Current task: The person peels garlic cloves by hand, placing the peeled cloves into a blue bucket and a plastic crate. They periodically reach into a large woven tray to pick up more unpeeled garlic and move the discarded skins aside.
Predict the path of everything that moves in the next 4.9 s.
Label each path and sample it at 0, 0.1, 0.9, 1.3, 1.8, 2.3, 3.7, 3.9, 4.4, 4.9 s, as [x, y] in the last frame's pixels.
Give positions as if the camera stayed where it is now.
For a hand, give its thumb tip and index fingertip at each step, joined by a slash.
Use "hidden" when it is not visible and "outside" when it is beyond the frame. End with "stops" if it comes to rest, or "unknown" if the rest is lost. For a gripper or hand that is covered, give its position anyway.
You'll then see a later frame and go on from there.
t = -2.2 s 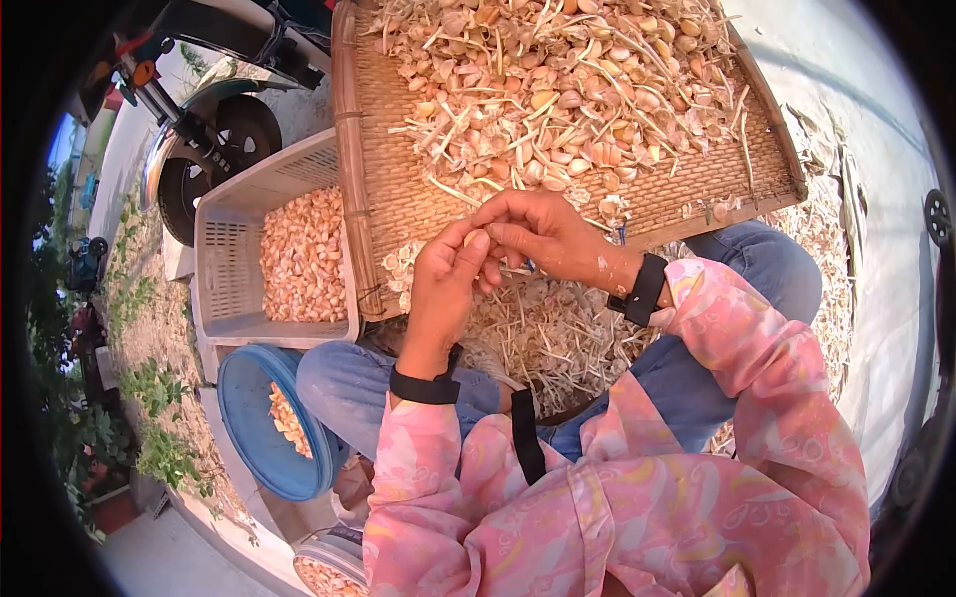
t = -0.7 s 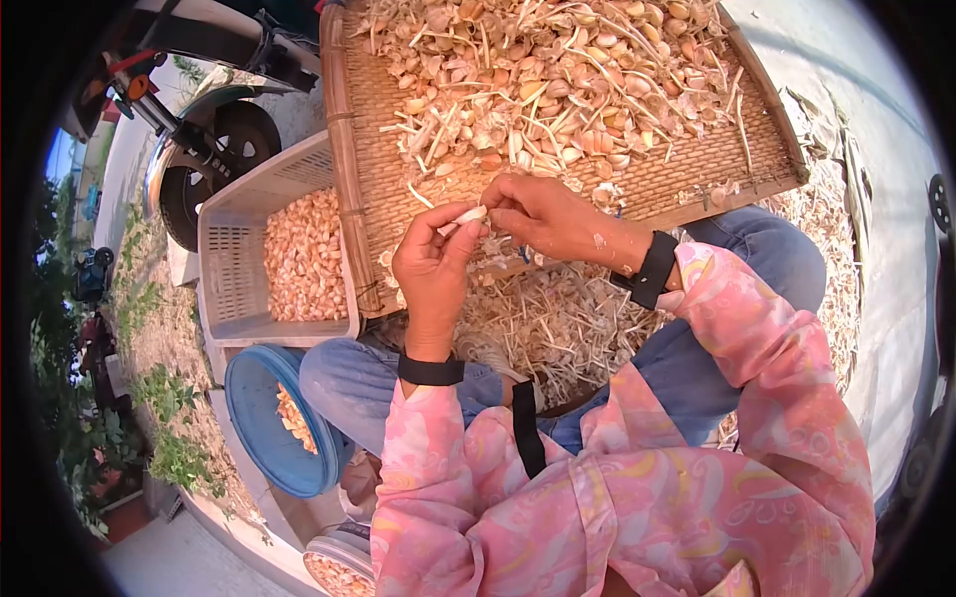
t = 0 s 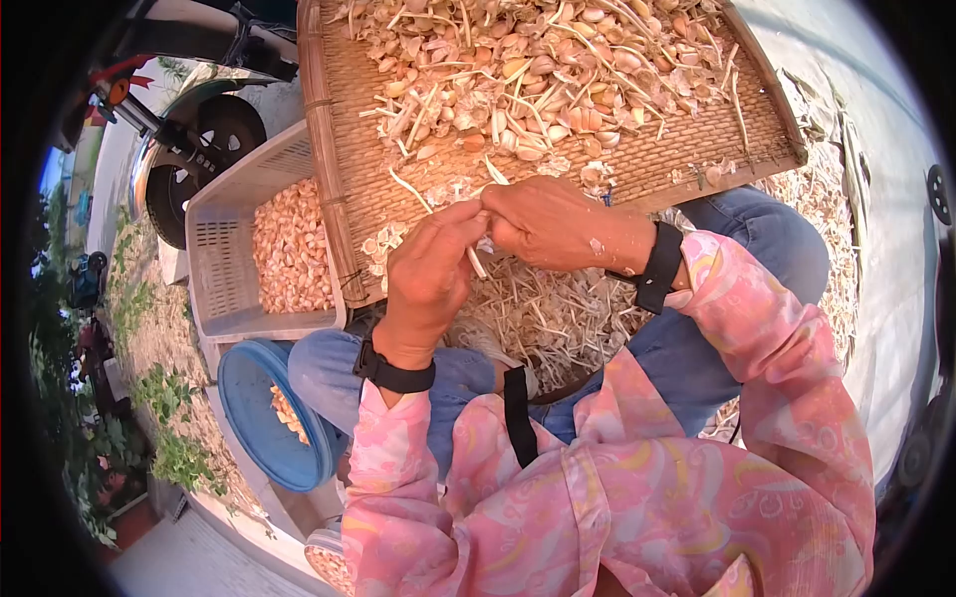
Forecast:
orange-tinted garlic clove: [472, 142] [472, 142] [472, 142] [472, 142] [472, 142] [472, 142] [315, 307] hidden hidden hidden
left hand: [452, 231]/[476, 218] [464, 238]/[487, 224] [260, 380]/[254, 368] [378, 194]/[374, 170] [443, 159]/[435, 151] [314, 202]/[305, 184] [288, 307]/[311, 281] [270, 389]/[260, 386] [414, 166]/[408, 152] [424, 204]/[420, 187]
right hand: [497, 223]/[507, 215] [498, 225]/[515, 224] [493, 260]/[510, 248] [482, 234]/[490, 227] [489, 189]/[485, 180] [494, 161]/[493, 156] [496, 213]/[518, 211] [482, 220]/[478, 197] [492, 225]/[485, 211] [497, 229]/[495, 220]

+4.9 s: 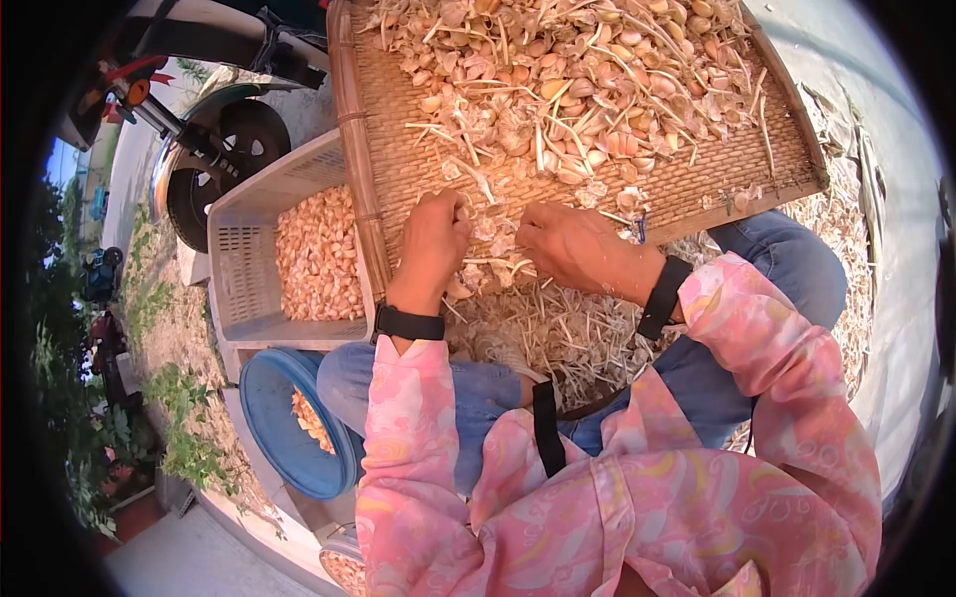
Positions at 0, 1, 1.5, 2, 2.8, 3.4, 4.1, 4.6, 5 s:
white-skinned garlic clove: hidden hidden hidden hidden [504, 193] [515, 226] [498, 243] hidden hidden
left hand: [462, 225]/[458, 207] [523, 244]/[534, 240] [538, 230]/[559, 230] [391, 219]/[378, 191] [491, 193]/[490, 181] [517, 228]/[509, 214] [485, 230]/[504, 219] outside outside
right hand: [538, 253]/[536, 244] [528, 198]/[537, 210] [535, 216]/[529, 204] [529, 276]/[509, 256] [515, 228]/[510, 189] [537, 250]/[514, 217] [526, 208]/[523, 210] [530, 222]/[522, 207] [521, 222]/[513, 211]

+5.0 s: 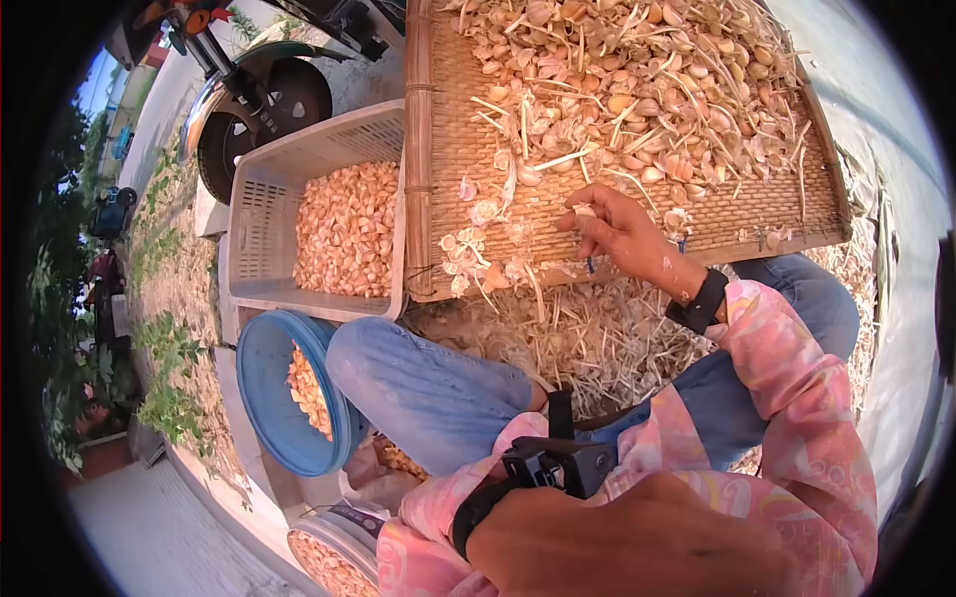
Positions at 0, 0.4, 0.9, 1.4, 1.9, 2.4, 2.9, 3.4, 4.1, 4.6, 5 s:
cream garlic clove: [584, 210] [582, 206] [569, 223] [569, 261] hidden hidden hidden hidden hidden hidden hidden
slender garlic clove: hidden hidden hidden hidden hidden hidden [562, 201] [583, 208] [576, 227] [581, 256] [541, 275]
left hand: [765, 578]/[783, 559] [418, 233]/[423, 220] [559, 232]/[573, 230] [562, 247]/[552, 262] [296, 393]/[286, 395] [541, 178]/[523, 162] [563, 213]/[559, 188] [576, 208]/[576, 205] [572, 236]/[574, 228] [574, 261]/[567, 254] [524, 269]/[541, 259]
right hand: [580, 220]/[571, 209] [575, 217]/[556, 213] [576, 226]/[562, 217] [592, 259]/[587, 248] [582, 266]/[591, 258] [587, 237]/[589, 228] [573, 206]/[569, 191] [580, 223]/[571, 207] [579, 246]/[583, 231] [588, 276]/[589, 259] [610, 249]/[603, 231]

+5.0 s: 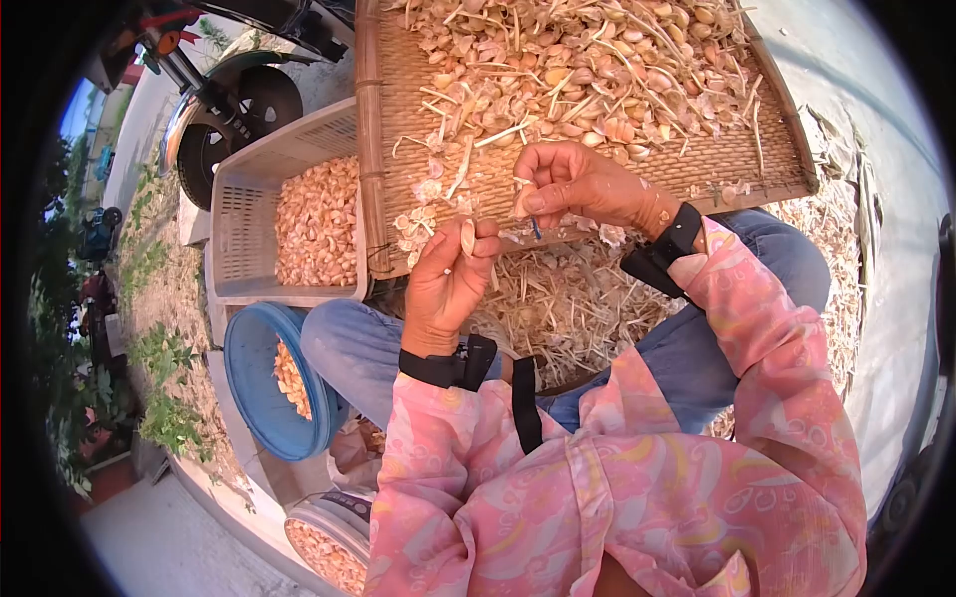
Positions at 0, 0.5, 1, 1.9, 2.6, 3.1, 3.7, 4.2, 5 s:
slender garlic clove: [468, 236] [494, 243] hidden hidden hidden hidden hidden hidden hidden
small garlic clove: [523, 200] [497, 209] [506, 205] hidden hidden hidden hidden hidden hidden
plump cream garlic clove: hidden hidden hidden hidden [460, 164] [465, 179] hidden hidden [430, 189]
left hand: [450, 231]/[468, 222] [484, 210]/[502, 213] [485, 203]/[501, 200] [335, 227]/[332, 213] [468, 166]/[450, 161] [456, 167]/[468, 156] unknown
right hand: [529, 204]/[524, 190] [504, 222]/[503, 210] [507, 188]/[512, 187] [526, 201]/[515, 185] [531, 172]/[527, 160] [519, 173]/[511, 159] [519, 128]/[509, 123] [526, 111]/[532, 99] [487, 160]/[490, 143]

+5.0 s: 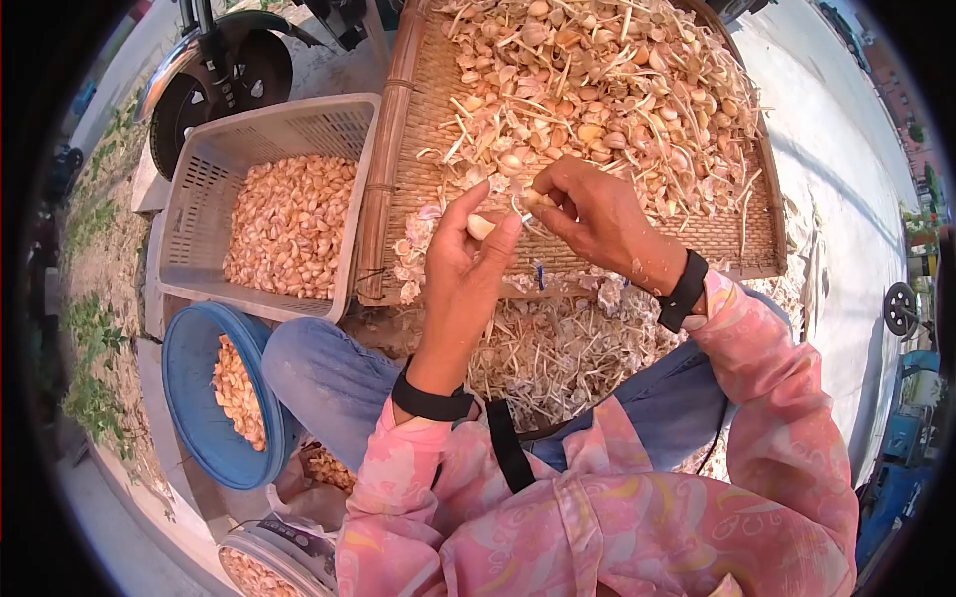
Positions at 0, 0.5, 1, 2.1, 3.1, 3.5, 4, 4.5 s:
brownish garlic clove: [532, 197] [513, 253] [527, 238] [535, 251] hidden hidden hidden hidden
small garlic clove: hidden hidden hidden hidden hidden [579, 198] [539, 238] hidden
left hand: [506, 217]/[498, 192] [486, 222]/[515, 220] [538, 241]/[544, 247] [548, 261]/[548, 256] [525, 195]/[524, 171] [531, 203]/[529, 188] [520, 232]/[527, 228] [317, 180]/[318, 178]
right hand: [542, 211]/[546, 194] [538, 254]/[537, 222] [555, 264]/[560, 253] [547, 272]/[541, 276] [574, 212]/[579, 200] [578, 206]/[574, 190] [545, 249]/[541, 231] [523, 171]/[516, 155]

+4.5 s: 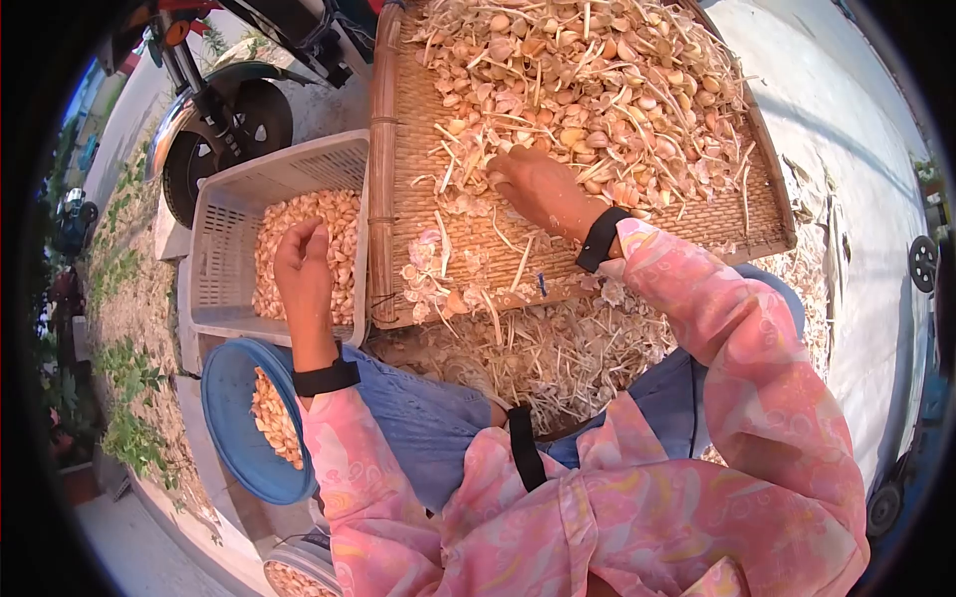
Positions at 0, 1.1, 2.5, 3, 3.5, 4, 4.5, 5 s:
cream garlic clove: hidden hidden hidden [512, 208] [430, 295] hidden hidden hidden
papery garlic clove: hidden hidden hidden hidden hidden [538, 193] [551, 224] [553, 234]
left hand: [319, 224]/[320, 221] [497, 259]/[514, 243] [544, 161]/[551, 156] [502, 202]/[508, 185] [404, 274]/[427, 264] [526, 214]/[512, 196] [556, 235]/[547, 216] [556, 242]/[553, 224]
right hand: [508, 186]/[499, 171] [565, 233]/[555, 218] [852, 476]/[845, 481] [857, 538]/[843, 545] [524, 263]/[513, 244] [541, 202]/[540, 190] [557, 222]/[552, 222] [558, 231]/[564, 229]

